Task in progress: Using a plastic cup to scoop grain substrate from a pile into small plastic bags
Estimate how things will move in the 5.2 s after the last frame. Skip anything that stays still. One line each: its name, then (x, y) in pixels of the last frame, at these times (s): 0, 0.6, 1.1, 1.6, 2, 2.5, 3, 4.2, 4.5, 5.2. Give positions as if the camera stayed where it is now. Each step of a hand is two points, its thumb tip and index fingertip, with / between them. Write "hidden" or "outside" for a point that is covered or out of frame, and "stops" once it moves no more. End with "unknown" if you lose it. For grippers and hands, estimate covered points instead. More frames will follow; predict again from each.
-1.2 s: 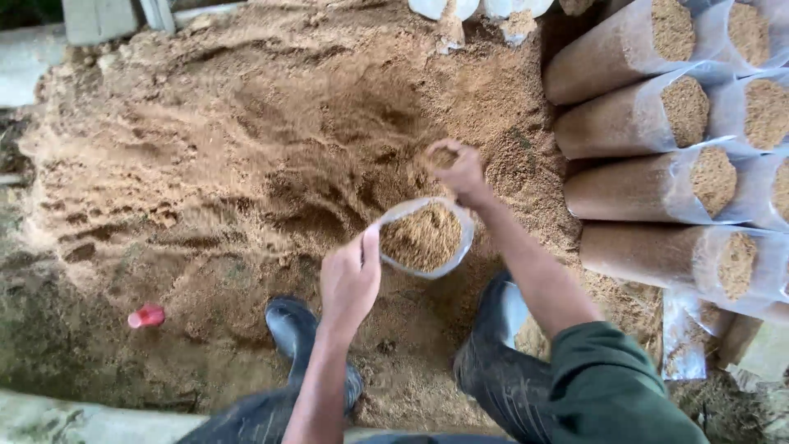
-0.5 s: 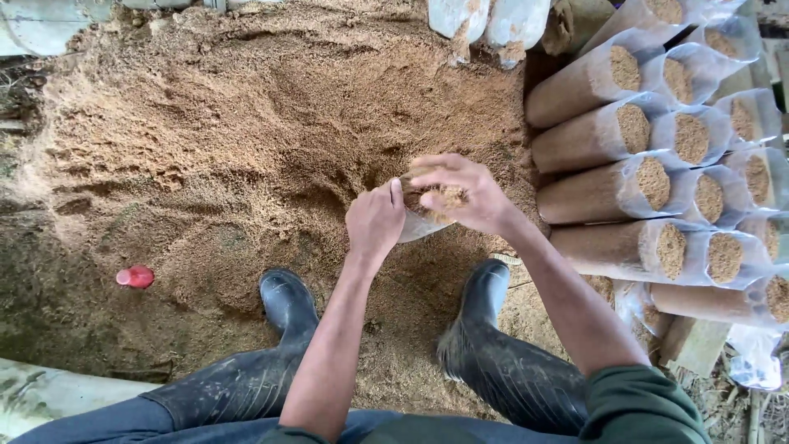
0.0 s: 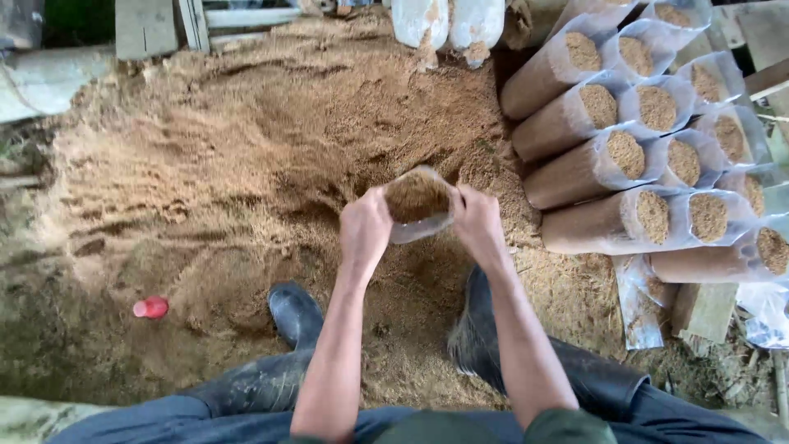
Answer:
clear plastic bag of grain substrate: (418, 205) (418, 214) (439, 211) (438, 202) (421, 201) (415, 206) (427, 199) (428, 199) (491, 225) (678, 291)
left hand: (382, 194)/(389, 195) (396, 195)/(397, 196) (423, 190)/(424, 189) (420, 187)/(420, 186) (400, 186)/(402, 186) (398, 191)/(399, 189) (410, 193)/(411, 194) (418, 200)/(420, 213) (500, 207)/(496, 212) (699, 272)/(728, 241)
right hand: (455, 190)/(449, 207) (461, 211)/(458, 231) (490, 202)/(476, 221) (486, 198)/(476, 213) (469, 191)/(455, 209) (468, 190)/(455, 210) (479, 197)/(469, 212) (469, 201)/(471, 223) (571, 238)/(568, 255) (765, 312)/(764, 314)

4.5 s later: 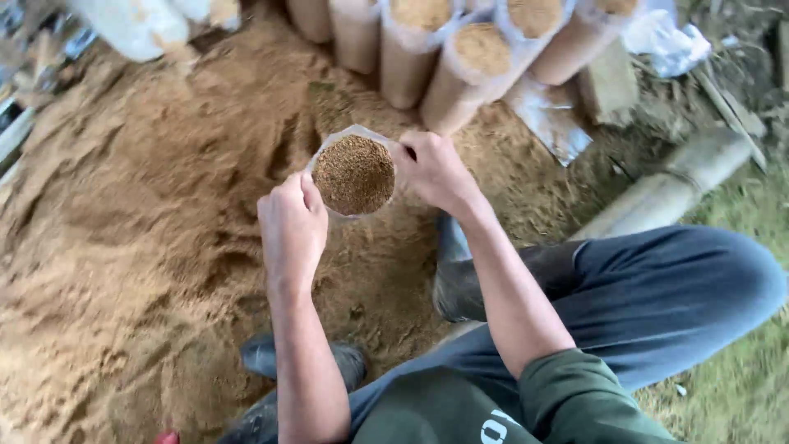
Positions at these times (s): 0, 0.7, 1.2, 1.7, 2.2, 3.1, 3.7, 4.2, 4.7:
clear plastic bag of grain substrate: (354, 173) (560, 94) (551, 79) stops
left hand: (302, 179)/(313, 180) (543, 78)/(548, 29) (548, 54)/(551, 77) (460, 75)/(461, 79) (263, 188)/(282, 183) (139, 226)/(166, 188) (166, 227)/(209, 195) (239, 202)/(299, 191) (268, 196)/(270, 187)
right hand: (400, 146)/(410, 163) (625, 67)/(622, 72) (605, 43)/(607, 53) (485, 53)/(480, 75) (292, 140)/(274, 131) (270, 232)/(271, 211) (261, 245)/(248, 219) (221, 170)/(213, 127) (353, 94)/(306, 116)

